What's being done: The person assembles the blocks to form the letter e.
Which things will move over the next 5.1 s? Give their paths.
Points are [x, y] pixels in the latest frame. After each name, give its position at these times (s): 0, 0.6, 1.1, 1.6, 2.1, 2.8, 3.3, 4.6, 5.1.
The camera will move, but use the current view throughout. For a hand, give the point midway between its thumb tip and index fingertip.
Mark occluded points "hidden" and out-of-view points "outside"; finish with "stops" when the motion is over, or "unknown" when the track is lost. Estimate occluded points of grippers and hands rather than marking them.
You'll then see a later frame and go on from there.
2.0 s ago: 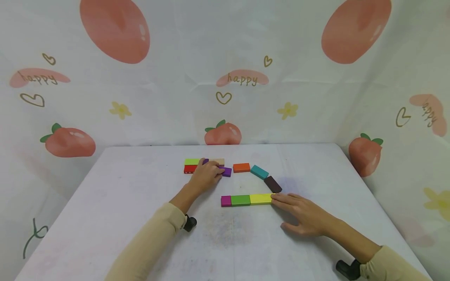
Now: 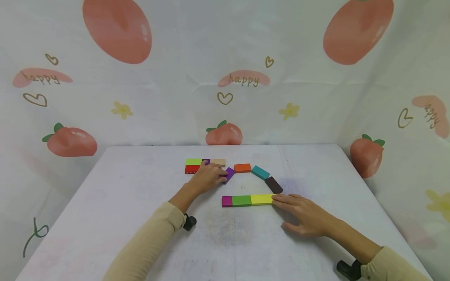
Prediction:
purple rectangular block: hidden [211, 179] [208, 178] [206, 182] [210, 189] [217, 192] stops
left hand: [225, 179] [215, 173] [202, 182] [201, 186] [206, 192] [214, 196] [217, 196] [217, 185] [214, 166]

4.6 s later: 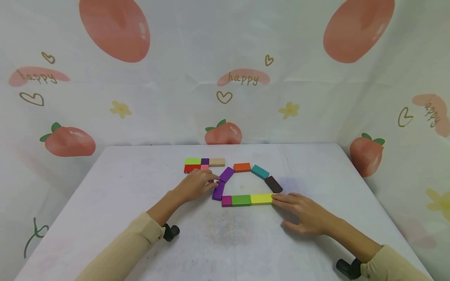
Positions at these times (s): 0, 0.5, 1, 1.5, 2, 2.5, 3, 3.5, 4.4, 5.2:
natural wood block: [217, 162] [217, 162] [219, 162] [220, 163] [219, 164] [214, 166] [210, 193] [212, 211] [215, 214] [218, 212]
left hand: [216, 184] [214, 165] [216, 168] [214, 168] [212, 164] [207, 169] [202, 196] [204, 212] [208, 212] [214, 218]

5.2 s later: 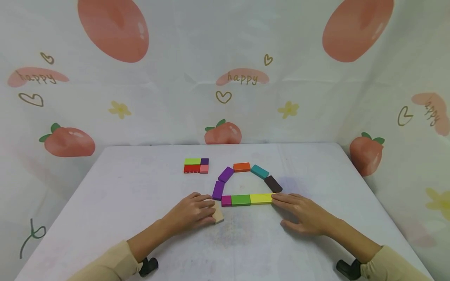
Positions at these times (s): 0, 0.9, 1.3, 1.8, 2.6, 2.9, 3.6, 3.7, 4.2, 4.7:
red rectangular block: [192, 169] [192, 169] [192, 169] [192, 169] [192, 169] [192, 169] [193, 168] [193, 168] [190, 179] [192, 183]
left hand: [213, 218] [215, 217] [216, 216] [216, 216] [215, 213] [206, 190] [187, 176] [187, 177] [182, 183] [182, 187]

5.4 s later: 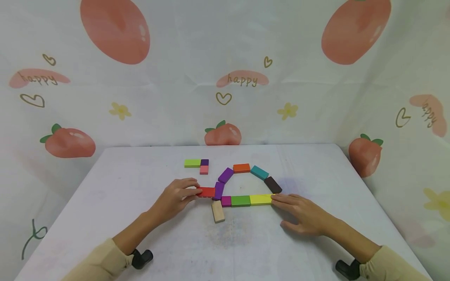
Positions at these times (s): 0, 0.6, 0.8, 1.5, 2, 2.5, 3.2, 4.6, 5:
red rectangular block: [206, 192] [227, 222] [230, 230] stops
left hand: [196, 196] [218, 224] [221, 231] [223, 233] [223, 233] [223, 232] [220, 212] [185, 167] [182, 171]

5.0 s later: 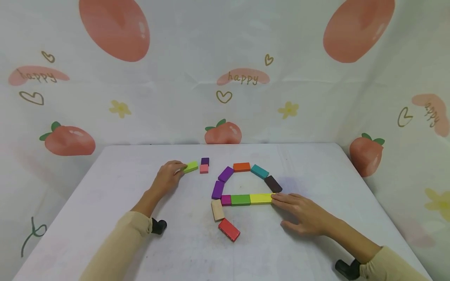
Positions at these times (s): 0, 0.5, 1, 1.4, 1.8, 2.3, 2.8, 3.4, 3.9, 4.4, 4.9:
lime green block: [191, 167] [197, 173] [223, 193] [239, 211] [247, 227] [254, 234] [254, 237] stops
left hand: [182, 170] [189, 178] [214, 197] [230, 215] [239, 230] [247, 237] [248, 241] [247, 241] [245, 235] [218, 186] [199, 166]

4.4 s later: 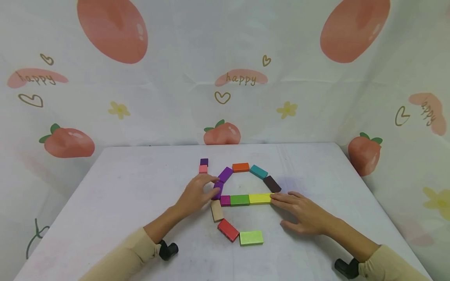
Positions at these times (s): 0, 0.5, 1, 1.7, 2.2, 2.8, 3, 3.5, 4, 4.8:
small pink square block: [203, 169] [203, 169] [203, 170] [202, 176] [230, 189] [262, 219] [268, 225] [271, 232] [270, 236] [269, 236]
left hand: [217, 186] [198, 167] [199, 172] [197, 178] [225, 192] [258, 221] [265, 228] [269, 235] stops

